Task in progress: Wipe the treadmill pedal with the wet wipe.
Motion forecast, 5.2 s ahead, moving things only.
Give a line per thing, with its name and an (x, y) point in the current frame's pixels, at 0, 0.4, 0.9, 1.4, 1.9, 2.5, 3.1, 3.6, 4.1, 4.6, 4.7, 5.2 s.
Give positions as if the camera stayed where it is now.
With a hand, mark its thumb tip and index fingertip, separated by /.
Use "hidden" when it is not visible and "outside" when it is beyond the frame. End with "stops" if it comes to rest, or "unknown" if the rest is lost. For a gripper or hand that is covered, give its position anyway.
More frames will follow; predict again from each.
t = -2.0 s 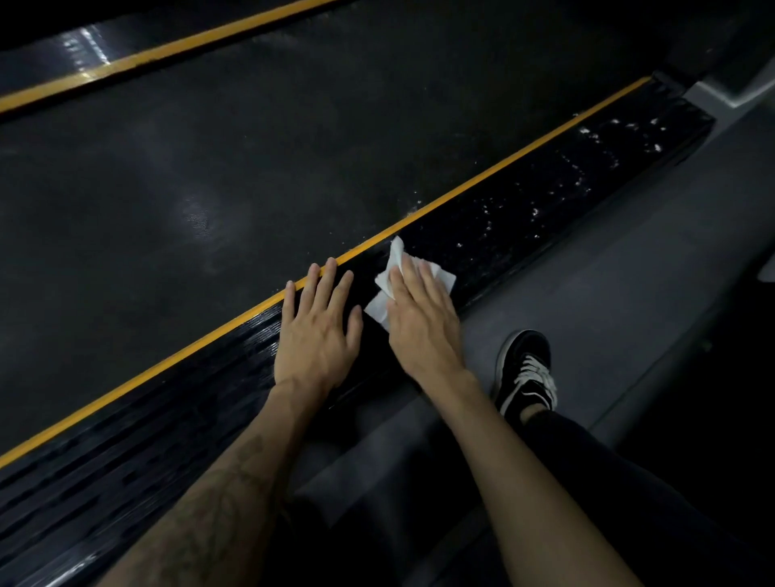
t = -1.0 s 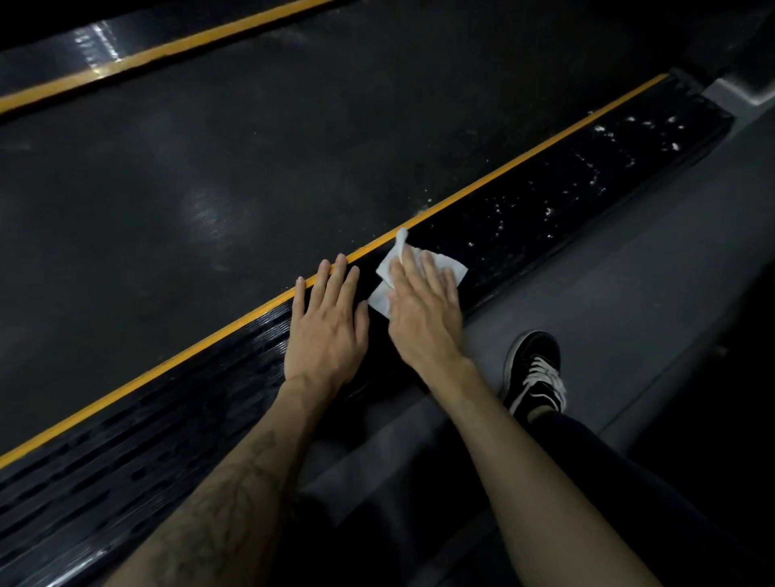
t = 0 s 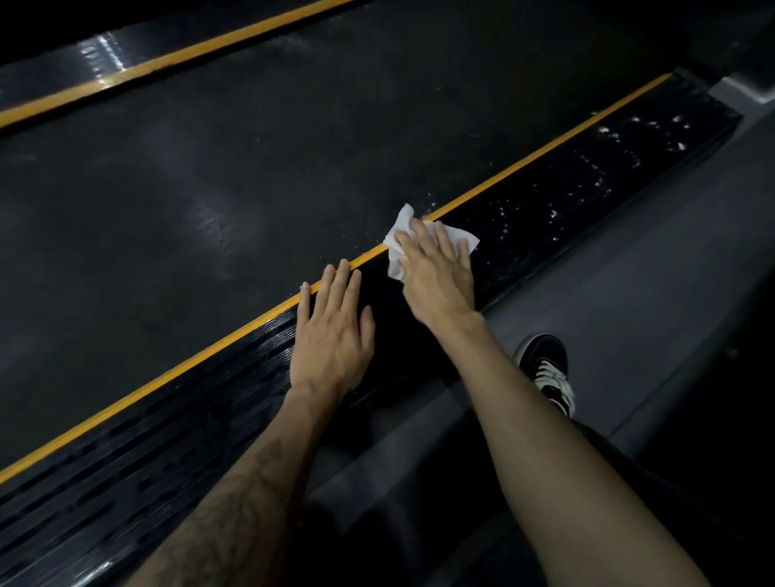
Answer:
white wet wipe: (424, 243) (422, 248) (419, 264) (420, 270) (432, 252) (447, 265) (460, 260) (459, 278) (463, 261) (472, 274) (460, 283) (481, 261)
left hand: (367, 307)/(353, 271) (367, 307)/(353, 271) (374, 307)/(356, 273) (374, 306)/(356, 273) (378, 307)/(369, 280) (409, 300)/(388, 263) (408, 298)/(389, 261) (408, 298)/(389, 261) (408, 298)/(389, 262) (408, 297)/(392, 261) (412, 302)/(403, 265) (413, 297)/(401, 274)
right hand: (409, 261)/(403, 228) (407, 268)/(412, 232) (399, 278)/(413, 243) (413, 290)/(408, 259) (425, 268)/(429, 233) (429, 290)/(438, 253) (452, 283)/(464, 250) (435, 301)/(451, 271) (449, 285)/(460, 255) (461, 301)/(478, 272) (444, 309)/(456, 280) (479, 284)/(487, 254)

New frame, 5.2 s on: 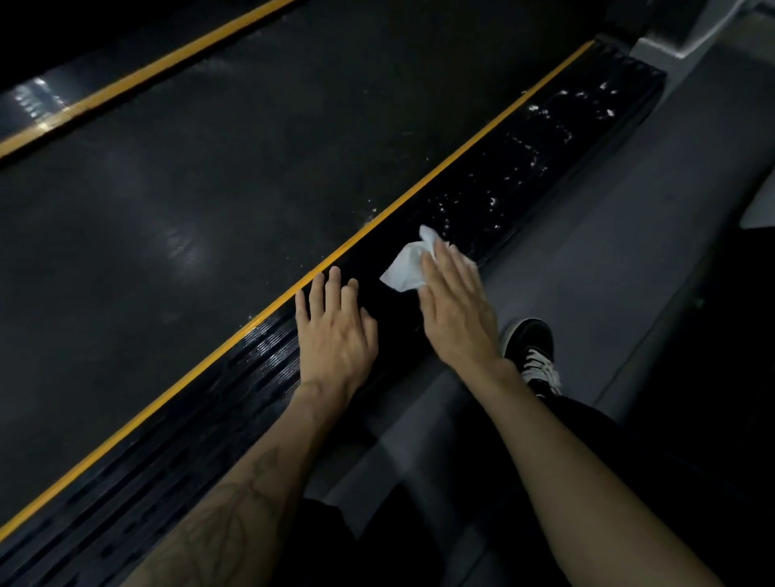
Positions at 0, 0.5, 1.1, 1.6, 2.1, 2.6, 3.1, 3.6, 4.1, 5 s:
white wet wipe: (424, 261) (439, 266) (442, 251) (442, 258) (439, 250) (443, 242) (442, 242) (442, 219) (441, 222) (422, 207)
left hand: (360, 309)/(348, 287) (385, 284)/(367, 259) (395, 273)/(369, 253) (398, 273)/(372, 246) (397, 269)/(372, 242) stops
right hand: (425, 285)/(430, 252) (437, 293)/(446, 259) (448, 273)/(449, 240) (441, 287)/(438, 250) (435, 278)/(427, 244) (451, 260)/(449, 232) (437, 267)/(429, 235) (440, 239)/(434, 211) (439, 244)/(437, 216) (415, 227)/(406, 199)

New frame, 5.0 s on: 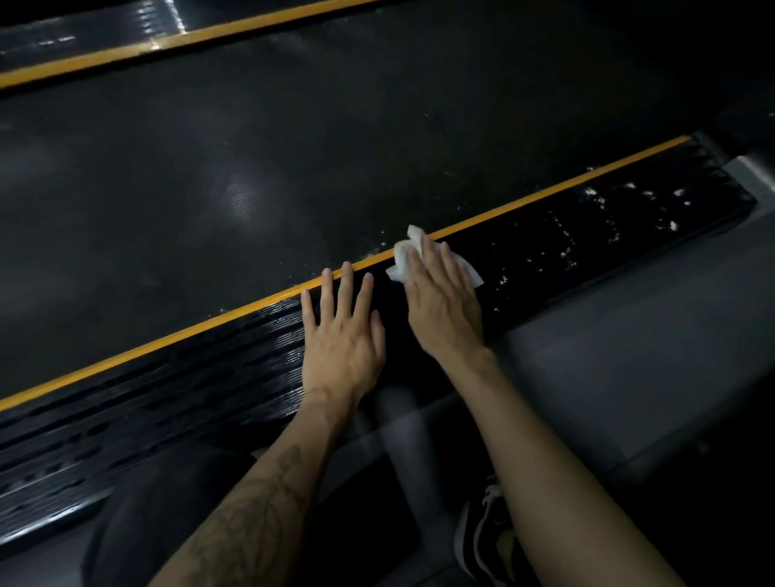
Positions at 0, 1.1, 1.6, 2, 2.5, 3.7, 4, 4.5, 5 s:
white wet wipe: (429, 261) (422, 251) (443, 245) (454, 250) (449, 268) (461, 278) (467, 284) (474, 276) (481, 290)
left hand: (374, 314)/(364, 275) (374, 310)/(364, 273) (383, 313)/(375, 276) (384, 312)/(375, 276) (394, 306)/(381, 268) (404, 303)/(392, 276) (410, 305)/(394, 271) (415, 301)/(400, 264) (417, 300)/(402, 263)
right hand: (413, 281)/(417, 246) (405, 275)/(402, 242) (430, 266)/(442, 233) (442, 269)/(457, 236) (428, 289)/(439, 254) (444, 301)/(452, 265) (447, 304)/(463, 272) (461, 298)/(471, 264) (462, 310)/(485, 279)

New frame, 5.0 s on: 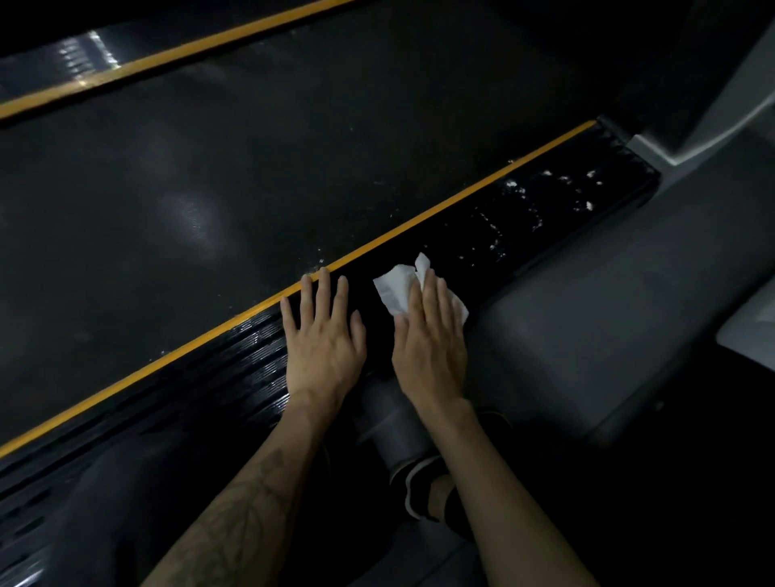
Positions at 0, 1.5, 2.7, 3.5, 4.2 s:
white wet wipe: (418, 292) (438, 277) (443, 279) (432, 255) (413, 241)
left hand: (356, 311)/(339, 277) (356, 310)/(339, 275) (367, 303)/(349, 270) stops
right hand: (402, 314)/(421, 280) (413, 307)/(427, 276) (407, 313)/(430, 279) (398, 282)/(411, 250) (387, 268)/(390, 239)

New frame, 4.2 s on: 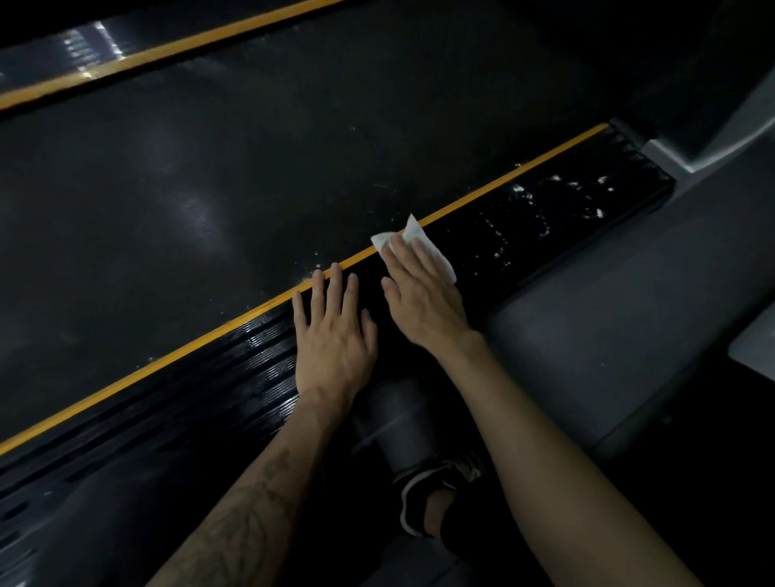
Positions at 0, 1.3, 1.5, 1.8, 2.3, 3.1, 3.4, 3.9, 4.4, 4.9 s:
white wet wipe: (414, 248) (440, 242) (420, 246) (431, 255) (439, 248) (466, 256) (462, 254) (474, 273) (461, 273) (468, 267)
left hand: (365, 310)/(348, 276) (365, 306)/(350, 273) (370, 305)/(355, 272) (377, 308)/(368, 274) (377, 304)/(368, 274) (395, 301)/(384, 273) (402, 299)/(388, 267) (403, 293)/(391, 265) (407, 289)/(394, 260) (410, 288)/(396, 257)
right hand: (386, 276)/(391, 245) (411, 264)/(421, 235) (389, 270)/(396, 241) (399, 282)/(412, 252) (412, 272)/(420, 243) (438, 284)/(453, 252) (437, 283)/(450, 254) (448, 305)/(465, 273) (432, 304)/(449, 272) (447, 299)/(460, 268)

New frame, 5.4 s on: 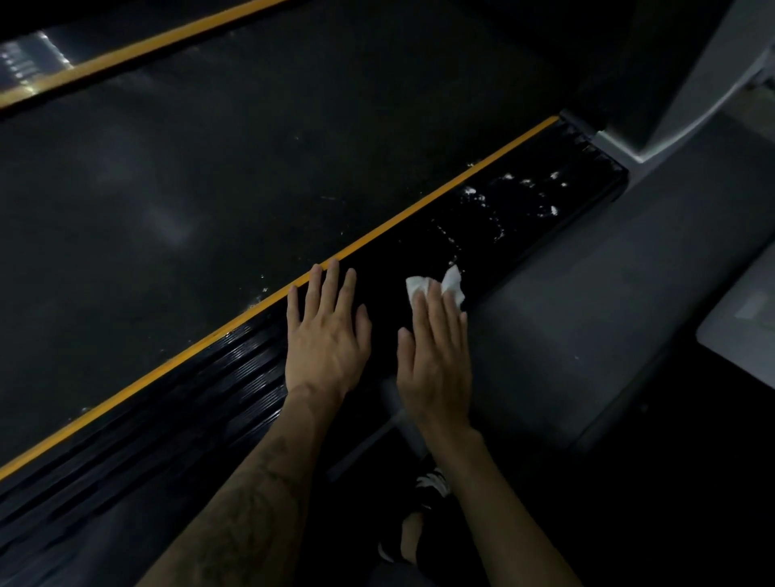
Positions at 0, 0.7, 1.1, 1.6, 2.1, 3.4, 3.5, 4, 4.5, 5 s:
white wet wipe: (436, 290) (446, 282) (439, 279) (451, 253) (451, 268) (447, 245) (444, 255) (431, 238) (440, 236) (416, 230)
right hand: (406, 327)/(423, 292) (419, 319)/(434, 283) (411, 314)/(426, 280) (428, 286)/(441, 253) (415, 299)/(438, 267) (410, 266)/(428, 234) (404, 280)/(424, 248) (395, 262)/(406, 231) (403, 256)/(421, 223) (381, 256)/(387, 224)

